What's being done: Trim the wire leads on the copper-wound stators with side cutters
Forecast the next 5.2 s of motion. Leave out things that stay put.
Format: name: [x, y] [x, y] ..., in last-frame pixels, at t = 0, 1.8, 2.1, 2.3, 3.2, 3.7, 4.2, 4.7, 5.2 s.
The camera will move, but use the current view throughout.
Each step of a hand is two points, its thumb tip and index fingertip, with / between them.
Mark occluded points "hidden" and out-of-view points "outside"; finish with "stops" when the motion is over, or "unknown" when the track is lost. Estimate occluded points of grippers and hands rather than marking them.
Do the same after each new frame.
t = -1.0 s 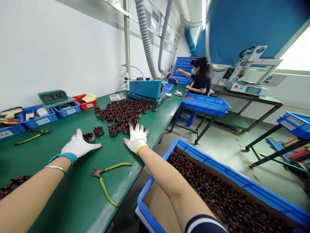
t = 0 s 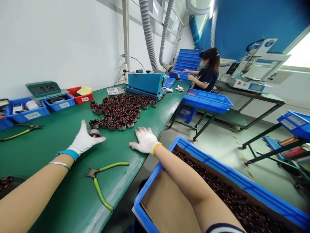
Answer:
green-handled side cutters: [98, 178] [98, 178] [98, 178] [98, 178] [98, 178] [98, 178] [98, 178] [122, 156] [134, 135]
cluster of copper-wound stators: [121, 109] [125, 104] [125, 103] [125, 102] [128, 103] [131, 103] stops
right hand: [129, 144]/[134, 130] [139, 119]/[144, 108] [139, 115]/[145, 104] [138, 114]/[147, 102] [126, 116]/[128, 112] [131, 122]/[132, 118] [80, 156]/[82, 141] [129, 161]/[128, 155] [136, 141]/[138, 139]

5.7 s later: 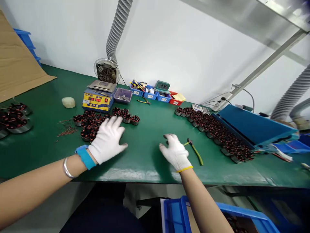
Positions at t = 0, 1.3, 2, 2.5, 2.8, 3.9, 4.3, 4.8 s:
left hand: [126, 146]/[124, 130] [148, 154]/[149, 139] [147, 155]/[150, 139] [147, 156]/[150, 134] [145, 156]/[147, 129] [148, 159]/[153, 151] [147, 159]/[145, 159] [147, 159]/[144, 158]
right hand: [161, 144]/[164, 137] [152, 155]/[153, 160] [152, 155]/[154, 161] [156, 148]/[157, 154] [147, 144]/[148, 148] [152, 160]/[151, 164] [156, 160]/[154, 164] [149, 158]/[151, 165]

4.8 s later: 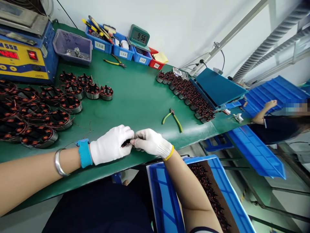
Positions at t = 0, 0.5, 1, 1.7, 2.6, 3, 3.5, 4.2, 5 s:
green-handled side cutters: [172, 116] [172, 116] [172, 116] [172, 116] [172, 116] [172, 116] [172, 116] [156, 120] [138, 151]
copper-wound stator: [126, 142] [127, 142] [125, 141] [134, 144] [133, 146] [125, 139] [117, 132] [116, 129] [119, 129]
left hand: [131, 144]/[128, 144] [130, 145]/[127, 145] [130, 148]/[134, 126] [127, 165]/[134, 161] [134, 158]/[135, 149] [125, 145]/[128, 133] [121, 138]/[121, 133] [125, 132]/[122, 134] [126, 131]/[125, 132]
right hand: [133, 143]/[137, 148] [130, 142]/[134, 146] [132, 142]/[133, 145] [147, 143]/[145, 147] [138, 149]/[142, 157] [137, 146]/[135, 135] [163, 118]/[180, 114] [157, 127]/[163, 113] [140, 164]/[132, 141]

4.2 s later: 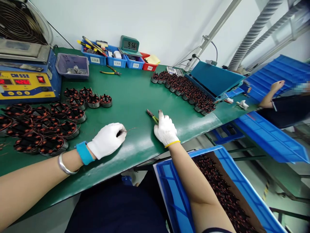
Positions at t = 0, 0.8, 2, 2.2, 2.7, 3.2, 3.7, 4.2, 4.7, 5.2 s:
green-handled side cutters: [155, 119] [140, 149] [138, 137] [138, 135] [139, 133] [141, 128] [154, 126] stops
copper-wound stator: [119, 133] [122, 133] [118, 133] [115, 137] [134, 112] [158, 95] stops
copper-wound stator: [106, 101] [106, 101] [106, 101] [106, 101] [108, 101] [121, 131] [118, 132] [115, 133] [116, 136] [117, 138]
left hand: [126, 133]/[124, 136] [127, 132]/[127, 134] [128, 137]/[125, 130] [120, 133]/[115, 114] [112, 106]/[108, 103] [122, 139]/[115, 118] [121, 139]/[119, 112] [122, 139]/[113, 113] [121, 143]/[114, 113] [120, 144]/[116, 114]
right hand: [157, 126]/[160, 111] [143, 160]/[134, 141] unknown

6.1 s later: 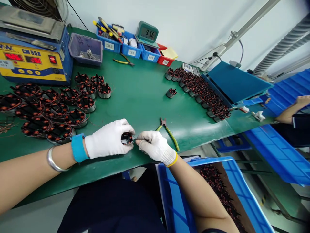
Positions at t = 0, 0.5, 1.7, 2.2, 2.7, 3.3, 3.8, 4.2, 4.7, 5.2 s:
green-handled side cutters: [165, 129] [165, 129] [165, 129] [165, 129] [165, 129] [165, 129] [165, 129] [165, 126] [160, 129] [156, 136]
copper-wound stator: [127, 138] [127, 141] [128, 141] [132, 134] [136, 137] [130, 141] [127, 136] [121, 135] [122, 131] [123, 129]
left hand: [131, 143]/[134, 135] [130, 143]/[132, 142] [131, 142]/[132, 143] [131, 126]/[131, 127] [133, 142]/[128, 141] [132, 148]/[139, 132] [129, 138]/[130, 128] [130, 145]/[124, 130] [129, 131]/[126, 134] [132, 129]/[129, 131]
right hand: [137, 142]/[138, 146] [144, 140]/[145, 144] [132, 144]/[135, 145] [143, 137]/[141, 139] [146, 137]/[146, 143] [139, 141]/[141, 147] [139, 139]/[136, 135] [156, 131]/[166, 120] [162, 140]/[162, 123] [155, 143]/[152, 120]

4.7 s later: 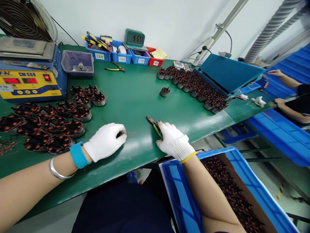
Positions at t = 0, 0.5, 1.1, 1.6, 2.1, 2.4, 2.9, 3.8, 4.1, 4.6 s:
green-handled side cutters: [156, 128] [152, 135] [140, 149] [141, 136] [151, 123] stops
copper-wound stator: [119, 135] [120, 133] [121, 133] [115, 139] [140, 114] [176, 96] stops
copper-wound stator: [82, 115] [82, 115] [82, 115] [86, 116] [89, 117] [91, 117] [126, 142] [128, 141] [126, 141] [125, 143]
left hand: [125, 134]/[123, 138] [128, 132]/[126, 134] [127, 132]/[126, 135] [111, 121]/[105, 115] unknown
right hand: [161, 139]/[158, 122] [151, 142]/[147, 121] [139, 156]/[130, 143] [138, 143]/[139, 125] [137, 121]/[139, 115] [142, 123]/[148, 105] [142, 153]/[142, 125] [139, 143]/[136, 134] [142, 133]/[143, 134] [132, 132]/[134, 133]

